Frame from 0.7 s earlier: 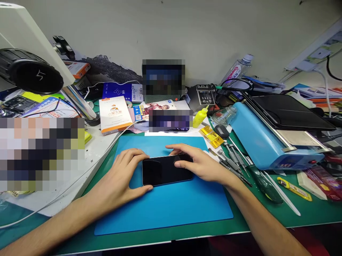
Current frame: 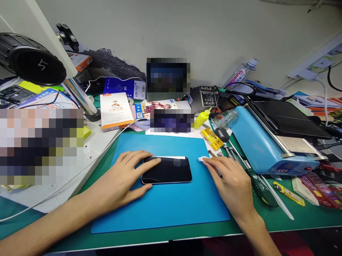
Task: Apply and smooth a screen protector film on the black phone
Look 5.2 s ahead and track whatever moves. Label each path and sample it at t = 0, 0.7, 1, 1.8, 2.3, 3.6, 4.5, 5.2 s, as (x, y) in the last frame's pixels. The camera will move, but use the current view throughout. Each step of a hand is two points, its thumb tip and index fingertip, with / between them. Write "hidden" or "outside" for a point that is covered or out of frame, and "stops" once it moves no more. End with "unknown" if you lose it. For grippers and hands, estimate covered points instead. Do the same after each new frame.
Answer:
white cleaning wipe: (203, 159) (183, 160) (178, 163) (175, 161) (181, 156) (180, 159) (175, 178) (180, 177)
left hand: (148, 181)/(159, 160) (147, 181)/(161, 168) stops
right hand: (204, 165)/(201, 160) (184, 170)/(178, 165) (180, 174)/(174, 168) (177, 168)/(172, 163) (179, 164)/(175, 160) (180, 169)/(175, 164) (181, 191)/(171, 183) (186, 193)/(173, 185)

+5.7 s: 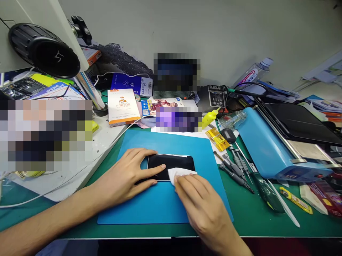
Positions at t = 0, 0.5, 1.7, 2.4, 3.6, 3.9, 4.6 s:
white cleaning wipe: (180, 175) (193, 175) (185, 165) (176, 175) (150, 173) (146, 163) (151, 176)
left hand: (153, 179)/(167, 166) (153, 179)/(166, 166) (155, 178)/(162, 151) (156, 180)/(161, 149) (141, 158)/(148, 137) (139, 156)/(147, 137) (141, 157)/(149, 141)
right hand: (185, 192)/(173, 184) (202, 187)/(192, 179) (173, 187)/(185, 158) (156, 213)/(174, 167) (128, 217)/(149, 166) (124, 203)/(144, 159) (133, 210)/(152, 166)

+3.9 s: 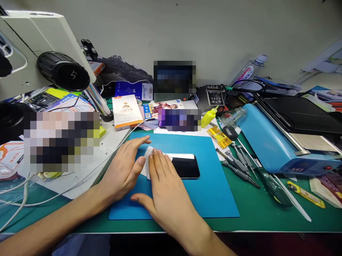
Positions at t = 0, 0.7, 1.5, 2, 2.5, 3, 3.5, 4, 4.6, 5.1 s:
white cleaning wipe: (150, 163) (156, 174) (172, 171) (179, 171) (190, 168) (190, 168) (185, 163) (179, 161) (173, 165) (163, 169)
left hand: (144, 156)/(150, 138) (145, 156)/(152, 142) (147, 158)/(155, 146) (148, 157)/(155, 148) (150, 157)/(156, 148) (150, 158)/(156, 150) (150, 158)/(156, 150) (150, 158)/(157, 150) (148, 156)/(155, 146) (149, 155)/(154, 143)
right hand: (132, 200)/(149, 159) (140, 206)/(156, 165) (161, 203)/(172, 165) (171, 198)/(182, 163) (175, 193)/(187, 160) (172, 194)/(183, 160) (166, 192)/(179, 158) (159, 192)/(173, 159) (150, 197)/(165, 161) (142, 205)/(157, 167)

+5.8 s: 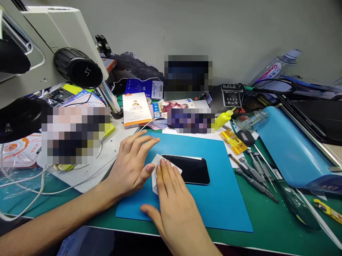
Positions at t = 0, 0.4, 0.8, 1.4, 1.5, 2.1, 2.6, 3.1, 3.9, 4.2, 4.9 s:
white cleaning wipe: (160, 172) (164, 175) (172, 176) (186, 169) (189, 177) (195, 166) (213, 166) (219, 145) stops
left hand: (153, 165)/(159, 141) (156, 167)/(161, 144) (155, 165)/(160, 144) (153, 166)/(164, 151) (152, 166)/(164, 153) (152, 162)/(164, 157) (161, 170)/(166, 153) (166, 181)/(170, 153) (157, 170)/(170, 153) (159, 168)/(170, 153) (159, 168)/(170, 153)
right hand: (140, 204)/(155, 166) (149, 202)/(162, 167) (160, 201)/(172, 167) (172, 199)/(188, 163) (174, 206)/(188, 170) (180, 191)/(193, 163) (224, 170)/(214, 162) (204, 162)/(207, 145) (164, 179)/(161, 169) (164, 180)/(161, 169) (166, 185)/(160, 170)

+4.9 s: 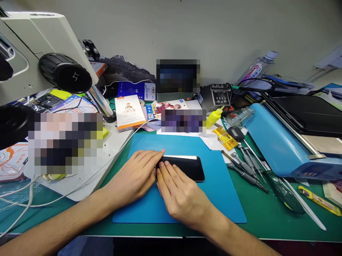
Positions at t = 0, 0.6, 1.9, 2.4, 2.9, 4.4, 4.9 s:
left hand: (155, 168)/(165, 153) (152, 168)/(166, 154) (152, 174)/(165, 154) (154, 177)/(165, 154) (156, 177)/(164, 160) (158, 179)/(157, 170) (157, 176)/(157, 170)
right hand: (163, 185)/(156, 170) (159, 183)/(156, 170) (162, 185)/(156, 170) (161, 183)/(155, 171) (161, 183)/(156, 170) (164, 184)/(163, 159) (164, 180)/(163, 157)

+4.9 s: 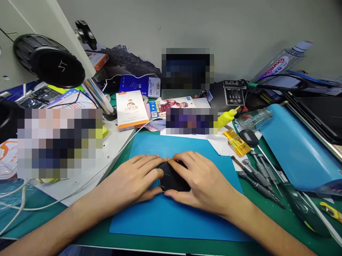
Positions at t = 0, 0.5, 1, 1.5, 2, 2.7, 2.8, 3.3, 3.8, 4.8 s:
clear black-edged screen protector: (181, 175) (182, 177) (182, 178) (182, 178) (184, 178) (184, 178) (184, 178) (202, 172) (185, 172) (145, 151)
left hand: (159, 184)/(159, 177) (160, 185)/(159, 176) (163, 189)/(160, 173) (163, 190)/(162, 171) (163, 190)/(163, 171) (163, 190)/(163, 171) (162, 189)/(163, 168) (162, 196)/(167, 155) (171, 202)/(172, 143) (164, 167)/(159, 144)
right hand: (168, 189)/(167, 163) (167, 189)/(168, 164) (166, 191)/(167, 162) (167, 190)/(165, 164) (168, 192)/(166, 163) (169, 193)/(166, 164) (169, 194)/(168, 164) (202, 188)/(230, 134) (214, 212)/(193, 147) (223, 139)/(221, 136)

